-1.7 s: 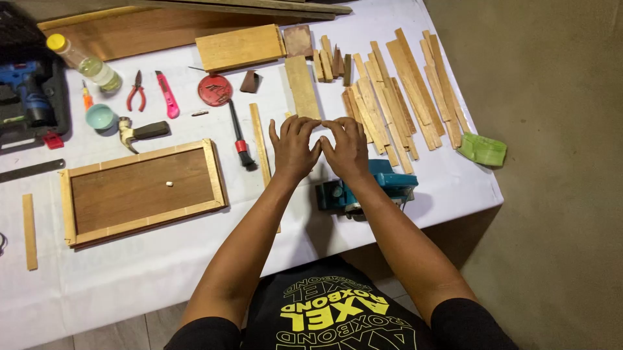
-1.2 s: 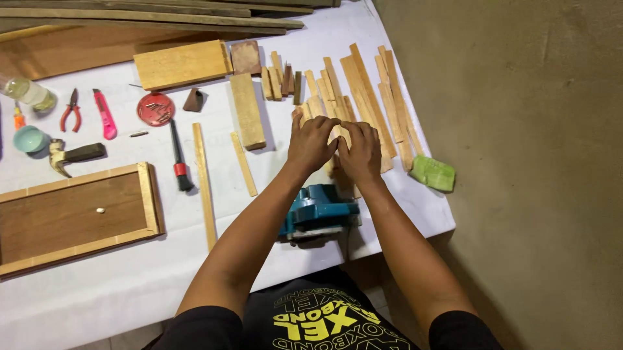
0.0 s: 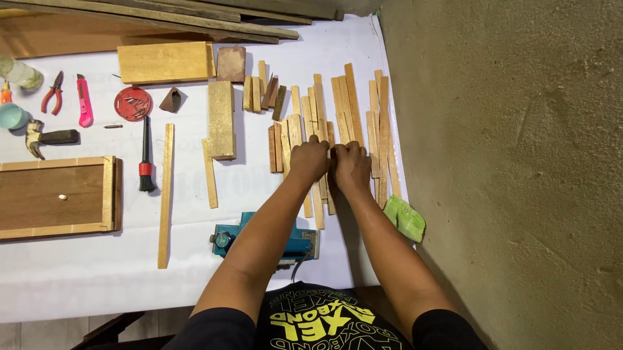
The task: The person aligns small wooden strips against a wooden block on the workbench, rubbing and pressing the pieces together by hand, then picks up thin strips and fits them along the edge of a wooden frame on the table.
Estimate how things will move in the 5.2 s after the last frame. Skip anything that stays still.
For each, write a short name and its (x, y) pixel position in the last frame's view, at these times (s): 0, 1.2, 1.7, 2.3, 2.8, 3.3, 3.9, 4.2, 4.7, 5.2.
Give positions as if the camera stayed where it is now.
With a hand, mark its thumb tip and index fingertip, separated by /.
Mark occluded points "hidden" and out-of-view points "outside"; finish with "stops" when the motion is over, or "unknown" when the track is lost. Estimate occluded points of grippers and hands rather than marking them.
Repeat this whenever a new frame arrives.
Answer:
thin reddish-tan wooden strip: hidden hidden hidden (332, 187) (329, 174) (343, 129) (331, 130) (290, 139) (172, 161) (105, 172)
short brown wooden strip: (331, 139) (348, 149) (348, 156) (343, 140) (343, 140) hidden hidden hidden hidden hidden
left hand: (329, 157)/(324, 150) (350, 132)/(354, 125) (349, 136)/(345, 128) (323, 150)/(322, 144) (328, 149)/(322, 138) (340, 128)/(343, 119) (329, 134)/(328, 122) (290, 141)/(291, 123) (177, 159)/(184, 144) (110, 175)/(111, 157)
right hand: (338, 156)/(337, 148) (354, 146)/(351, 137) (354, 146)/(347, 143) (326, 173)/(341, 164) (335, 161)/(338, 157) (346, 146)/(342, 142) (335, 150)/(334, 148) (295, 151)/(297, 146) (172, 173)/(184, 160) (104, 183)/(118, 168)

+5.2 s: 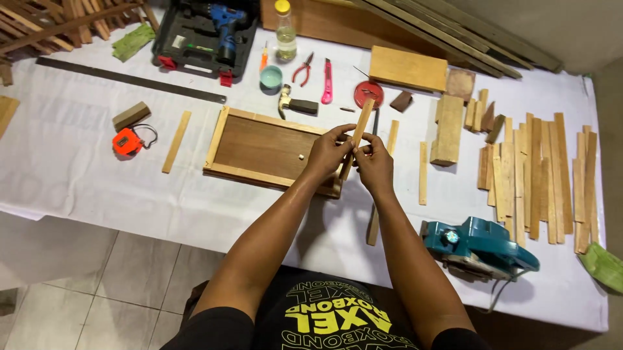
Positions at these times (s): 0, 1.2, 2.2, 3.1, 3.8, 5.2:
orange tape measure: (127, 143) (127, 143) (136, 138) (113, 85) (200, 74) (200, 84)
small gray-brown sanding block: (131, 116) (131, 116) (131, 116) hidden hidden (161, 96)
thin reddish-tan wooden strip: (357, 138) (197, 138) (178, 141) stops
left hand: (353, 141)/(355, 126) (202, 141)/(204, 131) (170, 156)/(177, 137) (160, 119)/(166, 91) (213, 105)/(228, 89) (156, 108)/(159, 93)
right hand: (352, 146)/(359, 137) (206, 148)/(218, 136) (177, 156)/(179, 131) (169, 122)/(173, 80) (218, 108)/(230, 87) (189, 109)/(197, 107)

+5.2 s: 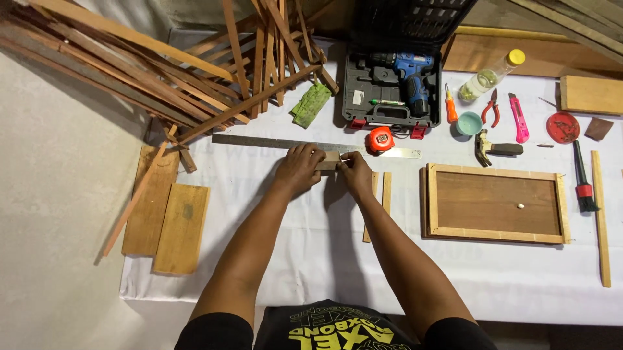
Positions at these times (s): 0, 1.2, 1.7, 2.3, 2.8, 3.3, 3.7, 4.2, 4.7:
small gray-brown sanding block: (328, 160) (325, 139) stops
left hand: (316, 171)/(321, 155) (394, 175)/(398, 152) (483, 198)/(494, 177) (558, 206)/(571, 186) (616, 189)/outside (615, 168)/(616, 150) (607, 168)/(606, 150) outside (608, 181)/(606, 157)
right hand: (340, 163)/(345, 158) (401, 169)/(407, 157) (489, 195)/(494, 182) (563, 204)/(573, 191) (621, 186)/outside (618, 165)/outside (611, 165)/(619, 153) outside (604, 176)/(621, 159)

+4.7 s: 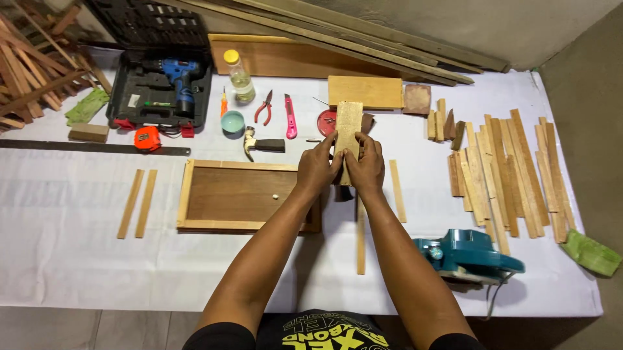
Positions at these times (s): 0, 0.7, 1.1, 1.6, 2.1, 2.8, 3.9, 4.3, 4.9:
thick pale wooden block: (347, 141) (238, 155) (180, 160) (97, 178) (98, 184) (92, 186) stops
thin pale wooden strip: (146, 203) (146, 203) (146, 203) (146, 203) (146, 203) (146, 203) (128, 173) (86, 185) (64, 186)
left hand: (342, 153)/(335, 130) (243, 169)/(238, 146) (190, 175)/(186, 152) (118, 192)/(118, 171) (118, 196)/(116, 176) (133, 172)/(131, 154) (152, 170)/(154, 163) (123, 180)/(128, 173) (118, 185)/(120, 180)
right hand: (346, 150)/(358, 134) (251, 166)/(262, 148) (197, 172)/(209, 153) (113, 187)/(124, 171) (112, 192)/(122, 177) (136, 173)/(141, 158) (160, 171)/(163, 161) (120, 182)/(124, 171) (112, 194)/(109, 178)

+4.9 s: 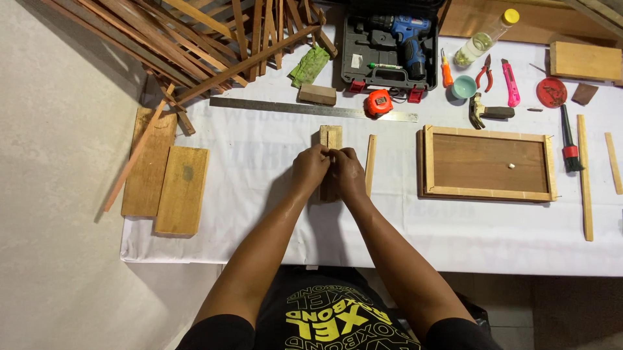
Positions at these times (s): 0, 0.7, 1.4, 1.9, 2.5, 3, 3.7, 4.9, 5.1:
small gray-brown sanding block: (317, 94) (317, 94) (317, 95) (331, 101) (333, 159) (333, 155) (333, 131) (335, 126) (335, 126)
thin pale wooden strip: (331, 160) (334, 147) stops
left hand: (329, 157)/(327, 152) (325, 103)/(326, 92) (313, 106)/(318, 87) (326, 110)/(326, 98) (329, 163)/(328, 151) (325, 171)/(329, 155) (327, 146)/(328, 132) (328, 141)/(329, 128) (328, 140)/(329, 128)
right hand: (335, 167)/(330, 150) (332, 105)/(330, 92) (326, 102)/(323, 90) (339, 101)/(339, 95) (348, 167)/(340, 155) (341, 171)/(334, 158) (341, 148)/(333, 131) stops

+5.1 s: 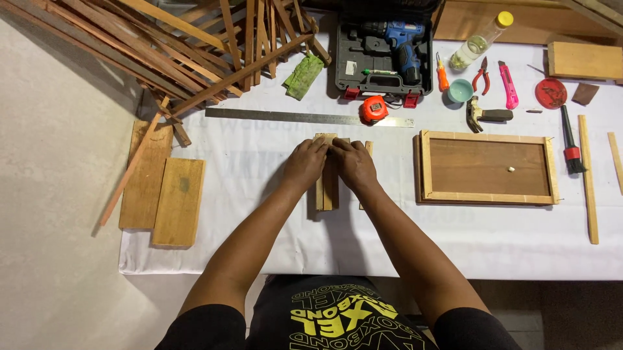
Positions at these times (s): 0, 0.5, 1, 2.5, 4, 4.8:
small gray-brown sanding block: (331, 143) (330, 178) (330, 181) (329, 179) (329, 186) (328, 137)
left hand: (324, 157)/(325, 145) (324, 193)/(324, 179) (323, 197)/(323, 182) (318, 194)/(322, 179) (316, 199)/(322, 185) (315, 149)/(322, 136)
right hand: (336, 160)/(329, 145) (339, 195)/(329, 182) (339, 196)/(328, 185) (337, 194)/(328, 181) (341, 200)/(329, 190) (335, 151)/(327, 138)

